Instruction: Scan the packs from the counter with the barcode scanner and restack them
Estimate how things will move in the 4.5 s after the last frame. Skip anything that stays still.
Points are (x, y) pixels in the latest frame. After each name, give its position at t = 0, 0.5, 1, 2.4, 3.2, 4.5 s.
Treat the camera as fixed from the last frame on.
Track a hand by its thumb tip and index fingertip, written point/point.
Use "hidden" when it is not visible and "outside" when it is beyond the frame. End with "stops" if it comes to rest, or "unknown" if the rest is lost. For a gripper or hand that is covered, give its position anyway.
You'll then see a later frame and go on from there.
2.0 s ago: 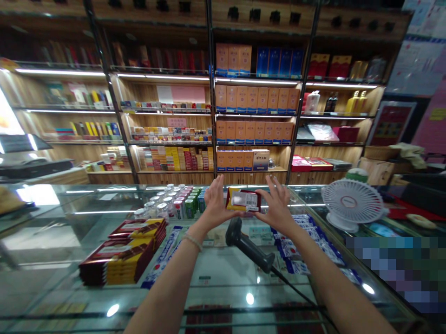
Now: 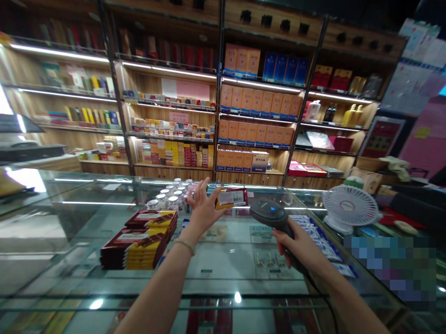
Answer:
red and yellow snack pack: (231, 198) (232, 199) (233, 198) (244, 199) (259, 199) (250, 199)
black handheld barcode scanner: (280, 228) (275, 228) (262, 228) (262, 243) stops
left hand: (226, 208)/(222, 190) (226, 210)/(222, 190) (226, 209)/(222, 190) (235, 212)/(231, 193) (242, 203)/(239, 196) (232, 205)/(227, 187)
right hand: (271, 231)/(269, 227) (266, 234)/(265, 227) (261, 234)/(262, 227) (249, 212)/(249, 190) (252, 209)/(257, 191) (257, 208)/(262, 194)

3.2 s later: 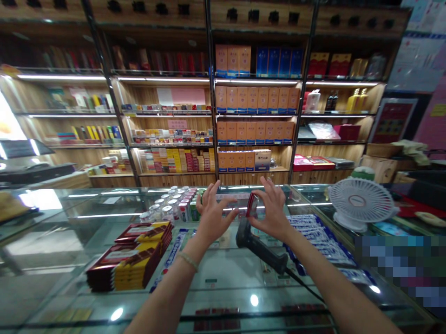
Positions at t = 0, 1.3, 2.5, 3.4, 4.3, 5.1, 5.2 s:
red and yellow snack pack: (251, 205) (244, 205) (195, 216) (137, 242) (130, 246) stops
left hand: (237, 209)/(234, 202) (227, 211)/(221, 193) (176, 230)/(178, 205) (104, 270)/(113, 243) (112, 267)/(117, 235) (194, 216)/(188, 195) (206, 213)/(199, 193)
right hand: (249, 214)/(252, 194) (255, 213)/(259, 197) (206, 230)/(215, 207) (132, 271)/(156, 241) (141, 268)/(157, 230) (214, 229)/(217, 206) (228, 224)/(230, 202)

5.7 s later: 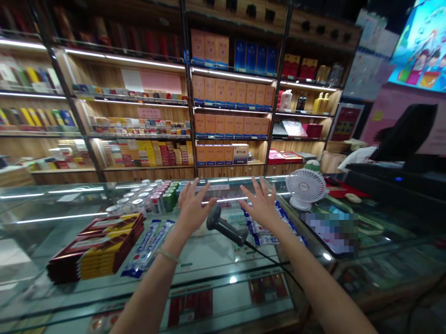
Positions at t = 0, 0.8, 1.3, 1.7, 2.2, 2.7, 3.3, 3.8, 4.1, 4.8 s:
blue and white slim pack: (261, 206) (261, 206) (261, 206) (261, 203) (261, 203) (233, 198) (218, 198) stops
left hand: (214, 197)/(209, 184) (252, 205)/(249, 196) (251, 218)/(249, 216) (251, 217)/(250, 218) (247, 209)/(247, 209) (216, 195)/(215, 196) (203, 198)/(205, 190) (205, 199)/(206, 199) (204, 199)/(203, 200) (209, 205)/(208, 195)
right hand: (241, 201)/(241, 187) (278, 206)/(276, 195) (279, 213)/(276, 206) (279, 213)/(276, 210) (279, 207)/(279, 208) (250, 195)/(250, 198) (232, 194)/(231, 198) (231, 196)/(230, 201) stops

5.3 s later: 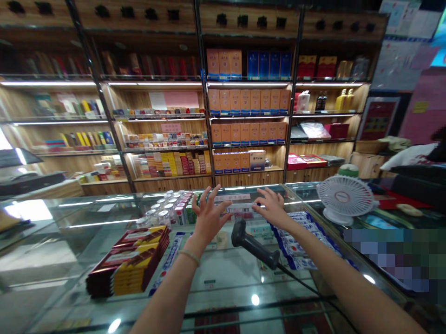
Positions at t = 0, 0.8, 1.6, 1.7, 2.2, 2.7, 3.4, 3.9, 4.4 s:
black handheld barcode scanner: (254, 247) (248, 241) (260, 230) (259, 231) (257, 229) (247, 241) (255, 249) stops
blue and white slim pack: (240, 208) (234, 204) (229, 201) (229, 201) (229, 201) (229, 201) (230, 202) (235, 206) (240, 204)
left hand: (231, 213)/(230, 205) (223, 211)/(223, 204) (219, 208)/(218, 201) (219, 208)/(218, 201) (219, 208)/(218, 201) (219, 209)/(219, 201) (220, 209)/(219, 201) (226, 209)/(224, 211) (228, 213)/(227, 200)
right hand: (254, 206)/(254, 207) (241, 247)/(251, 226) (252, 236)/(253, 228) (251, 238)/(253, 230) (250, 236)/(253, 229) (244, 247)/(247, 234) (249, 208)/(244, 199) (250, 204)/(249, 204) (252, 206)/(253, 206)

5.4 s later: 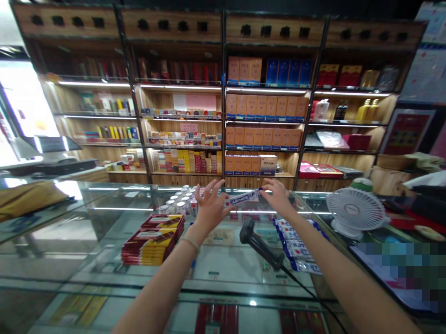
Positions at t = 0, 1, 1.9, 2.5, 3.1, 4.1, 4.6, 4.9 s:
blue and white slim pack: (242, 198) (190, 245) (192, 240) stops
left hand: (231, 205)/(227, 201) (180, 254)/(175, 259) (183, 249)/(185, 236) (209, 232)/(207, 214) (260, 215)/(258, 199) (287, 228)/(287, 223) (287, 230)/(287, 230) (284, 222)/(284, 222)
right hand: (260, 190)/(260, 192) (204, 218)/(204, 220) (198, 224)/(197, 216) (227, 216)/(225, 203) (288, 210)/(286, 198) (317, 228)/(312, 222) (318, 230)/(318, 230) (319, 222)/(317, 223)

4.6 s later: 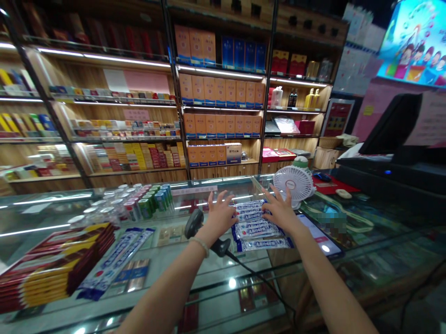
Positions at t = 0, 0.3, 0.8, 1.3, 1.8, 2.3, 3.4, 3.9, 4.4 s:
blue and white slim pack: (249, 206) (247, 206) (208, 199) (197, 200) (199, 204) (196, 205) (197, 203) (194, 201) (193, 202)
left hand: (236, 219)/(236, 219) (232, 212)/(232, 212) (187, 200)/(188, 199) (177, 203)/(179, 199) (179, 206)/(179, 203) (179, 207)/(178, 210) (178, 208)/(178, 204) (173, 207)/(174, 202) (172, 208)/(173, 203)
right hand: (264, 213)/(264, 213) (264, 206)/(262, 207) (225, 195)/(225, 198) (214, 197)/(213, 201) (215, 199)/(213, 203) (210, 204)/(210, 204) (214, 200)/(215, 204) (206, 209)/(215, 189) (196, 245)/(206, 229)

